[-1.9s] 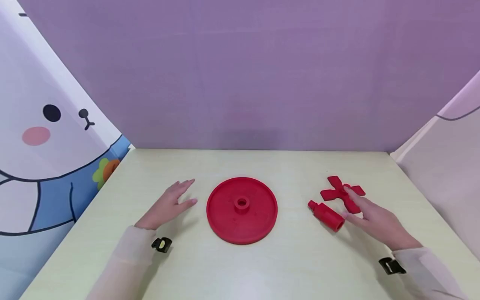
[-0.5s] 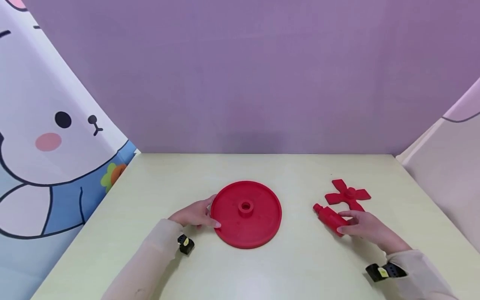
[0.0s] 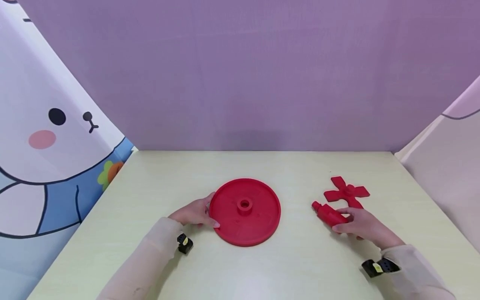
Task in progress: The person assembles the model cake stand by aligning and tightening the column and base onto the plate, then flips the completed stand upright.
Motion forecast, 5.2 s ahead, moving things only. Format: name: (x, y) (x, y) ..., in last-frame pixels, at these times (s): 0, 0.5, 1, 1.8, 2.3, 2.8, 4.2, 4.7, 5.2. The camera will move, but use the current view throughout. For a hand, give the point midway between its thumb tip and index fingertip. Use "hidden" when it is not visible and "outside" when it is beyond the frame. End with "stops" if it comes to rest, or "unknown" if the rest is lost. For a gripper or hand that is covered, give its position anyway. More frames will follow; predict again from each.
red cylindrical column: (330, 215) (327, 214) (321, 207) (296, 205) (288, 201) (276, 195) (257, 197) (250, 195) (248, 195)
right hand: (334, 221) (335, 217) (329, 210) (302, 207) (292, 202) (279, 197) (258, 192) (246, 188) (242, 188)

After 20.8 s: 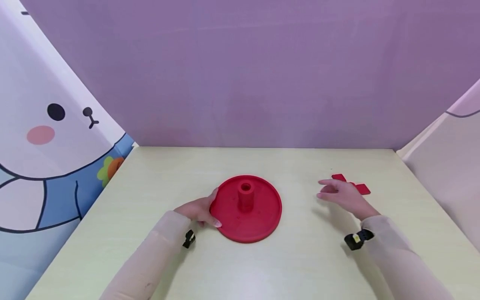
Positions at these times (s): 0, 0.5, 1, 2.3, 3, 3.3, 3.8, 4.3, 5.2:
red cross-shaped base: (349, 187) (349, 187) (348, 192) (345, 191) (334, 188) (327, 188) (316, 183) (294, 181) (264, 173)
right hand: (317, 189) (351, 195) (357, 200) (353, 201) (343, 194) (339, 190) (327, 186) (305, 183) (275, 177)

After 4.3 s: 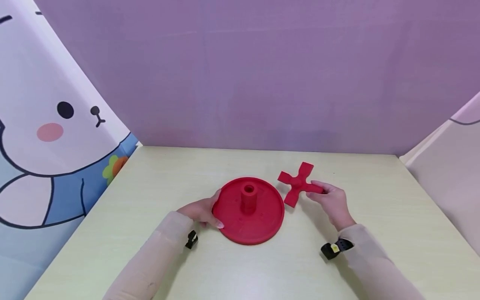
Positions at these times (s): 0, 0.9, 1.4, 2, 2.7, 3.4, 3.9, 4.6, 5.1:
red cross-shaped base: (299, 183) (270, 175) (260, 176) (256, 177) (250, 178) (249, 183) stops
right hand: (309, 186) (279, 179) (269, 178) (265, 181) (261, 186) (260, 196) (262, 202) (263, 179) (256, 182)

